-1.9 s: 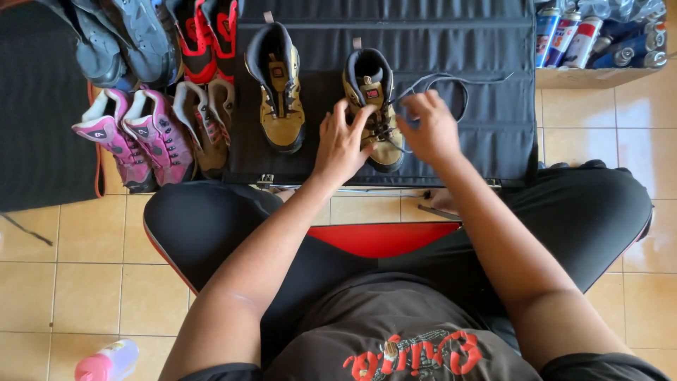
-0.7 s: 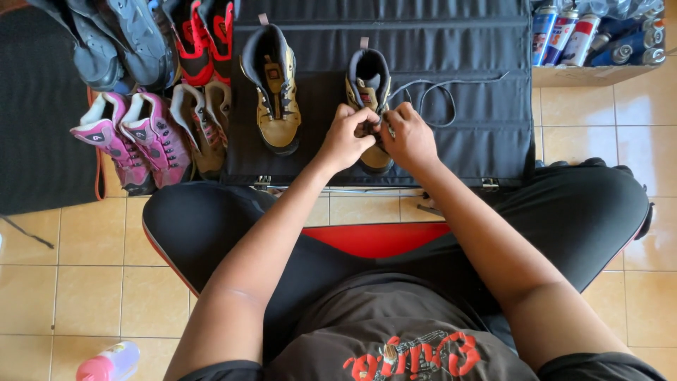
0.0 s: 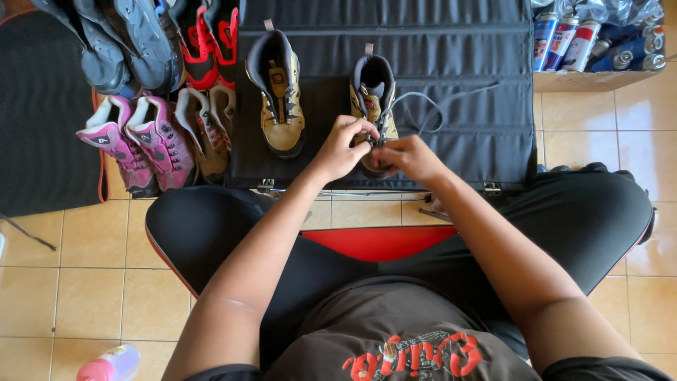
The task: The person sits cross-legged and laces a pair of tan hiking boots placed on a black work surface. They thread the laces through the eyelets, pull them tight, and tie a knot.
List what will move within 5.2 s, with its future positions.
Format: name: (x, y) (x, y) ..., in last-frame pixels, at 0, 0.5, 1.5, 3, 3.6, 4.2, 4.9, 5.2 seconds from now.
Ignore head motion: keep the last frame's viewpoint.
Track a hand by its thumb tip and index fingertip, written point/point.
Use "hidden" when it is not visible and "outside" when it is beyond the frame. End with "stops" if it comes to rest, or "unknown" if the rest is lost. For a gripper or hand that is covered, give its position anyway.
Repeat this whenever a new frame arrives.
dark gray shoelace: (416, 110) (415, 116) (404, 131) (423, 133) (420, 152) (457, 110) stops
left hand: (366, 147)/(377, 133) (370, 156)/(374, 153) (379, 150)/(369, 145) (369, 143)/(375, 128) (370, 140)/(363, 122) (349, 110)/(367, 92) (349, 123)/(350, 120) (374, 131)/(366, 121)
right hand: (373, 151)/(373, 161) (397, 125)/(398, 129) (392, 156)/(406, 164) (482, 88)/(476, 80) (413, 116)/(407, 123) (396, 124)/(390, 117) (408, 111)/(412, 104) (390, 129)/(392, 113)

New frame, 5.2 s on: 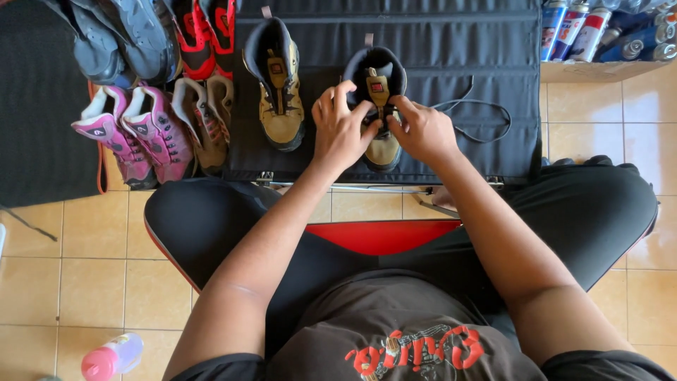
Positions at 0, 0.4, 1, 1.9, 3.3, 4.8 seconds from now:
dark gray shoelace: (455, 103) (385, 114) (330, 101) (348, 120) (378, 126) (389, 115)
left hand: (374, 122)/(366, 112) (374, 117)/(366, 114) (256, 69)/(262, 75) (313, 80)/(314, 77) (361, 127)/(366, 113) (365, 131)/(373, 134)
right hand: (391, 121)/(393, 103) (389, 126)/(392, 107) (395, 118)/(397, 106) (392, 123)/(392, 117) (396, 106)/(394, 109) (382, 129)/(380, 133)

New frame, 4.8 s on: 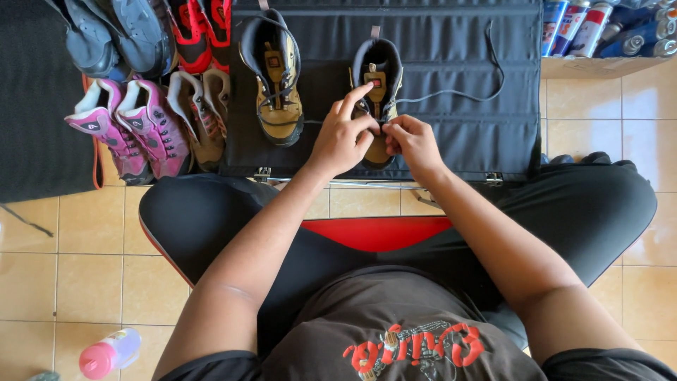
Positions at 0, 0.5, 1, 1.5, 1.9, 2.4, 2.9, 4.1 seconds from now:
tan hiking boot: (377, 103) (376, 94) (374, 83) (375, 85) (372, 92) (376, 91) (372, 95) (380, 101)
dark gray shoelace: (394, 111) (390, 101) (382, 95) (380, 109) (378, 115) (382, 116) (375, 138) (407, 111)
left hand: (368, 127)/(376, 130) (379, 129)/(373, 129) (368, 126)/(358, 106) (371, 147)/(369, 111) (379, 130)/(377, 133) (399, 163)/(400, 158) (385, 147)/(384, 147) (391, 156)/(383, 130)
right hand: (386, 125)/(383, 129) (389, 116)/(383, 129) (392, 103)/(386, 112) (364, 142)/(360, 153) (369, 161)/(370, 170) (388, 124)/(384, 134) (389, 186)/(387, 192) (459, 106)/(457, 113)

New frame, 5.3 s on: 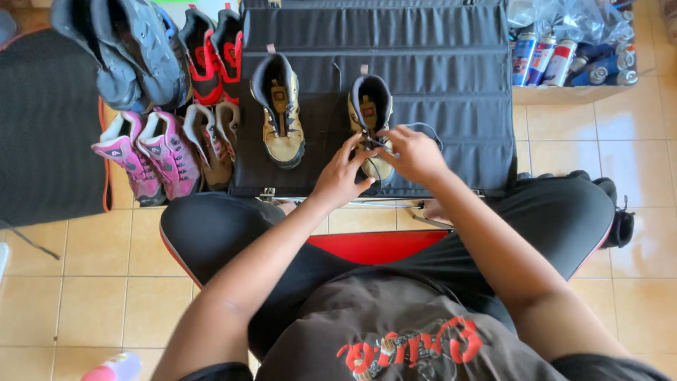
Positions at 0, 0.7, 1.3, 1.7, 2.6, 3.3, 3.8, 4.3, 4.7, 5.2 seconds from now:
dark gray shoelace: (386, 141) (421, 128) (401, 130) (401, 138) (398, 141) (386, 144) (381, 162) (374, 172) (378, 171) (399, 193)
left hand: (371, 181)/(374, 154) (369, 186)/(371, 156) (382, 156)/(377, 149) (374, 172)/(378, 159) (380, 163)/(380, 164) (386, 176)/(387, 176) (383, 164)/(381, 164) (385, 155)/(381, 162) (383, 168)/(386, 169) (373, 164)/(376, 152)
right hand: (378, 151)/(379, 135) (459, 118)/(452, 119) (390, 161)/(390, 143) (386, 160)/(392, 156) (384, 151)/(383, 168) (385, 151)/(389, 168) (387, 163)/(383, 178) (383, 176)/(382, 187) (385, 166)/(382, 163) (467, 108)/(451, 101)

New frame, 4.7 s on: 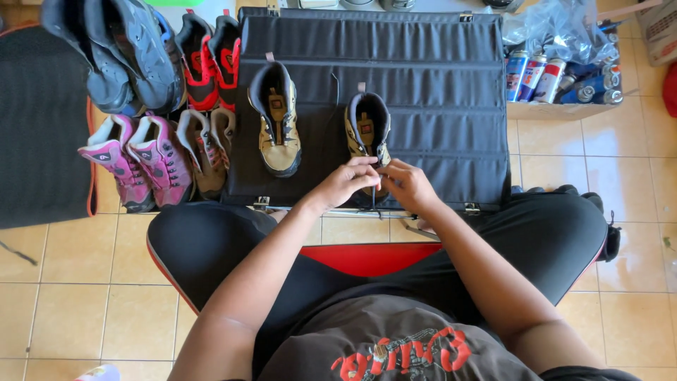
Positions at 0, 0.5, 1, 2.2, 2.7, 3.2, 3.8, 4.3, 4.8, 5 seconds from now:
tan hiking boot: (368, 144) (368, 147) (370, 145) (365, 144) (363, 147) (363, 141) (360, 126) stops
dark gray shoelace: (374, 182) (395, 204) (375, 174) (350, 159) (364, 169) (368, 166) (367, 151) (379, 142) (379, 149) (376, 167)
left hand: (380, 180)/(382, 180) (368, 174)/(372, 163) (324, 136)/(320, 117) (331, 151)/(335, 150) (365, 189)/(360, 163) (380, 186)/(346, 143) (363, 165)/(339, 126) (361, 167)/(337, 134) (361, 168)/(354, 133) (361, 166)/(366, 156)
right hand: (381, 178)/(378, 174) (462, 124)/(447, 117) (404, 162)/(408, 152) (374, 181)/(371, 164) (370, 185)/(371, 181) (379, 175)/(384, 169) (378, 163)/(381, 159) (455, 136)/(431, 135) (426, 159)/(417, 154) (408, 197)/(402, 200)

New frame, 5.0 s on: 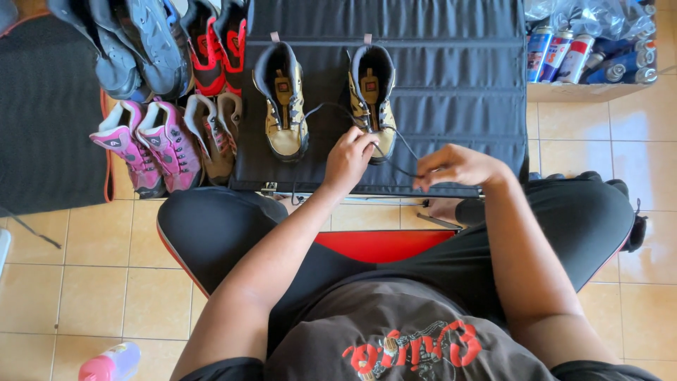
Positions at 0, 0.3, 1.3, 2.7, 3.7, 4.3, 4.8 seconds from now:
dark gray shoelace: (389, 148) (382, 145) (393, 137) (409, 134) (391, 131) (387, 136) (375, 149)
left hand: (374, 148)/(378, 138) (400, 173)/(406, 174) (397, 154)/(393, 149) (375, 155)/(381, 152) (389, 156)/(387, 156) (395, 162)/(395, 160) (374, 145)/(375, 159)
right hand: (422, 179)/(416, 182) (390, 147)/(388, 157) (401, 137)/(405, 162) (382, 153)/(384, 166) (392, 146)/(389, 156) (393, 142)/(390, 153) (373, 172)/(371, 175)

